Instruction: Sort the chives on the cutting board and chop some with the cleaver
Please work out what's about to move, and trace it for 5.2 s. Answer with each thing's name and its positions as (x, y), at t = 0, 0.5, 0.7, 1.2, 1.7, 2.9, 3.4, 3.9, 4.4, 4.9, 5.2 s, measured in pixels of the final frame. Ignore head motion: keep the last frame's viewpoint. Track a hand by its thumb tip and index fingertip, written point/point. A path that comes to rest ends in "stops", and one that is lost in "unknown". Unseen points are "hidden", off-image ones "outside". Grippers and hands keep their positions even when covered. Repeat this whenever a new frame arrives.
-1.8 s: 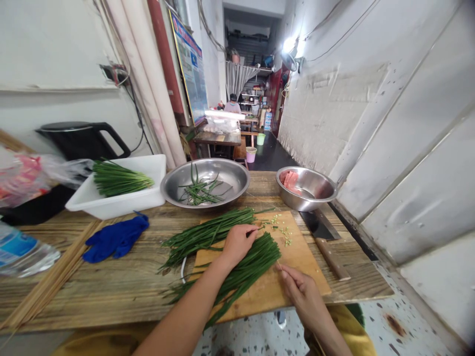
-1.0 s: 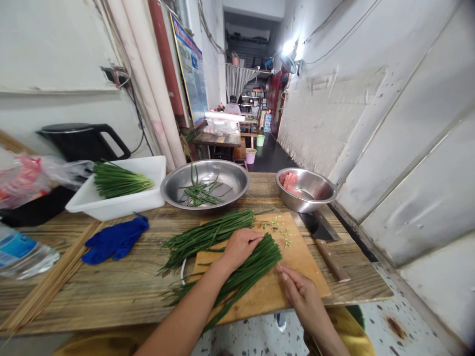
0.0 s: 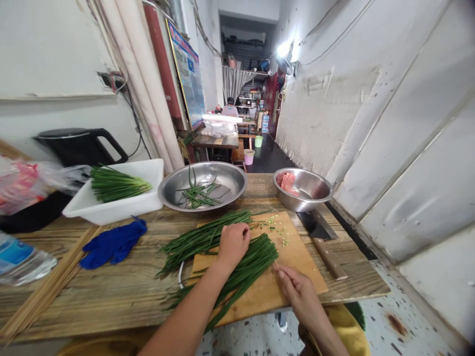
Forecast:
cleaver with wooden handle: (319, 237) (319, 237) (319, 237) (319, 237) (319, 237) (319, 237) (319, 237) (321, 236) (330, 246) (299, 274) (295, 277)
neatly aligned bunch of chives: (243, 270) (243, 270) (243, 270) (243, 270) (243, 270) (243, 270) (235, 270) (229, 273) (225, 276) stops
bamboo skewer: (289, 285) (286, 284) (286, 283) (286, 283) (286, 283) (287, 284) (283, 284) (283, 295) stops
left hand: (248, 231)/(249, 233) (254, 233)/(259, 232) (255, 233)/(258, 233) (254, 233)/(259, 233) (256, 237)/(262, 236) (249, 233)/(252, 231) (269, 261)/(266, 242) stops
right hand: (279, 271)/(270, 266) (278, 271)/(270, 267) (278, 270)/(269, 266) (278, 271)/(269, 265) (278, 271)/(270, 266) (278, 272)/(270, 266) (280, 276)/(273, 268) (321, 250)/(323, 242) (349, 279)/(343, 258) (317, 297)/(312, 272) (315, 302)/(308, 278)

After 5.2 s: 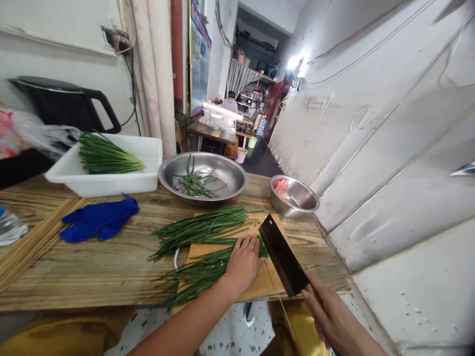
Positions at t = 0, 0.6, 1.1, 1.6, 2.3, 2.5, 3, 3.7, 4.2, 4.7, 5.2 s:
cleaver with wooden handle: (289, 269) (288, 269) (286, 264) (299, 249) (332, 264) (317, 280) (296, 279) (276, 284) (295, 271) (274, 278) (271, 281)
neatly aligned bunch of chives: (220, 267) (219, 267) (221, 265) (223, 261) (246, 249) (250, 259) (245, 248) (251, 249) (243, 252) (255, 247) (257, 246)
bamboo skewer: (274, 286) (274, 286) (274, 286) (274, 286) (303, 280) hidden hidden hidden hidden hidden hidden
left hand: (263, 257)/(260, 241) (263, 257)/(260, 241) (263, 257)/(260, 242) (258, 264)/(256, 239) (278, 253)/(273, 224) (252, 241)/(249, 229) (243, 262)/(243, 236) (244, 266)/(241, 246) (238, 272)/(232, 239) (243, 263)/(238, 245) (244, 263)/(239, 252)
right hand: (303, 290)/(296, 272) (302, 287)/(296, 279) (294, 277)/(292, 280) (301, 266)/(296, 266) (332, 297)/(325, 282) (324, 310)/(310, 297) (306, 308)/(294, 301) (287, 308)/(280, 309) (309, 302)/(299, 290) (286, 306)/(280, 307) (283, 306)/(277, 305)

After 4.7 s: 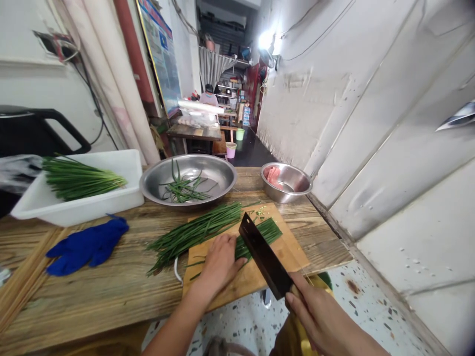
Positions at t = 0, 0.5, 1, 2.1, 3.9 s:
cleaver with wooden handle: (272, 268) (269, 271) (258, 255) (266, 277) (269, 278)
neatly aligned bunch of chives: (254, 239) (255, 239) (262, 234) stops
left hand: (245, 257)/(238, 240) (246, 256)/(240, 247) (242, 255)/(240, 255) (222, 250)/(230, 245) (229, 251)/(227, 250)
right hand: (288, 291)/(284, 292) (286, 292)/(281, 291) (271, 281)/(271, 280) (286, 297)/(283, 303) (292, 298)/(283, 304)

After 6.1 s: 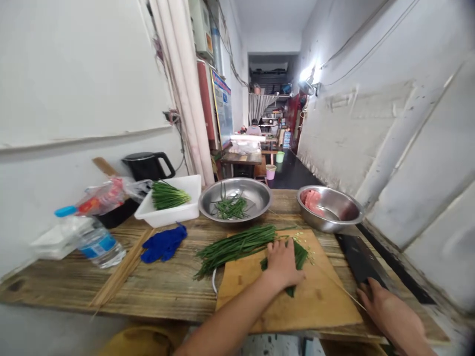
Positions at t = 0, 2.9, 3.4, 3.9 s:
left hand: (308, 276)/(291, 239) (197, 317)/(205, 293) outside outside
right hand: (366, 288)/(364, 288) (312, 287)/(310, 283) (315, 292)/(313, 286) (319, 298)/(315, 289)

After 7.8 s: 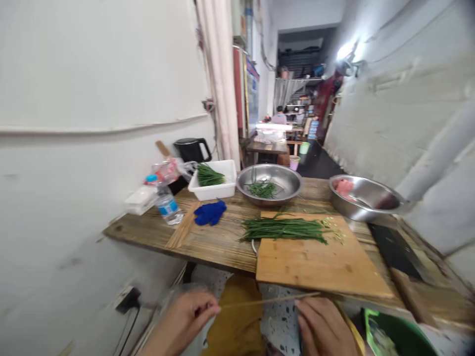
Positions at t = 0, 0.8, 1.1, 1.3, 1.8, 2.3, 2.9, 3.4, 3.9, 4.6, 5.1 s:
bamboo skewer: (267, 301) (396, 325) outside outside outside outside outside (356, 315) (343, 299) (346, 307) (343, 305)
left hand: (222, 307)/(216, 320) (330, 302)/(323, 316) (374, 355)/outside (343, 299)/(339, 309) (303, 239)/(302, 233) (304, 241)/(298, 231) (305, 243)/(301, 240) (320, 243)/(317, 244) (319, 235)/(317, 236) (323, 246)/(322, 247) (322, 242)/(321, 245)

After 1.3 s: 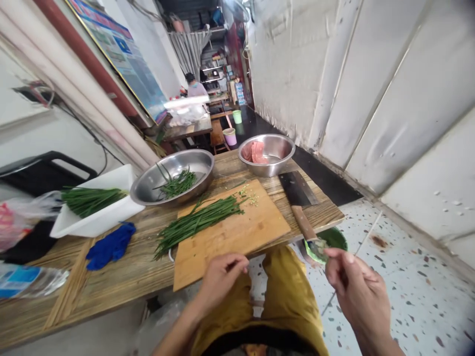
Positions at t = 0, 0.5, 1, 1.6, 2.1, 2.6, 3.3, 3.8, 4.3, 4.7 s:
loose pile of chives: (198, 221) (196, 222) (198, 223) (200, 222) (195, 220) (194, 220) (193, 221) (188, 224) stops
bamboo skewer: (334, 259) (372, 353) (356, 345) (276, 295) (263, 263) (256, 254) (260, 259) (256, 260) stops
left hand: (246, 260)/(247, 270) (218, 221)/(219, 214) (219, 222)/(215, 215) (222, 223)/(218, 222) (233, 217)/(233, 218) (231, 210)/(232, 211) (237, 217)/(239, 218) (234, 215)/(236, 217) stops
right hand: (339, 255)/(321, 252) (365, 328)/(346, 295) (360, 336)/(336, 308) (274, 288)/(263, 272) (260, 258)/(253, 245) (251, 243)/(248, 237) (254, 247)/(251, 240) (249, 241)/(246, 237) (246, 238)/(244, 237) (247, 238)/(245, 237)

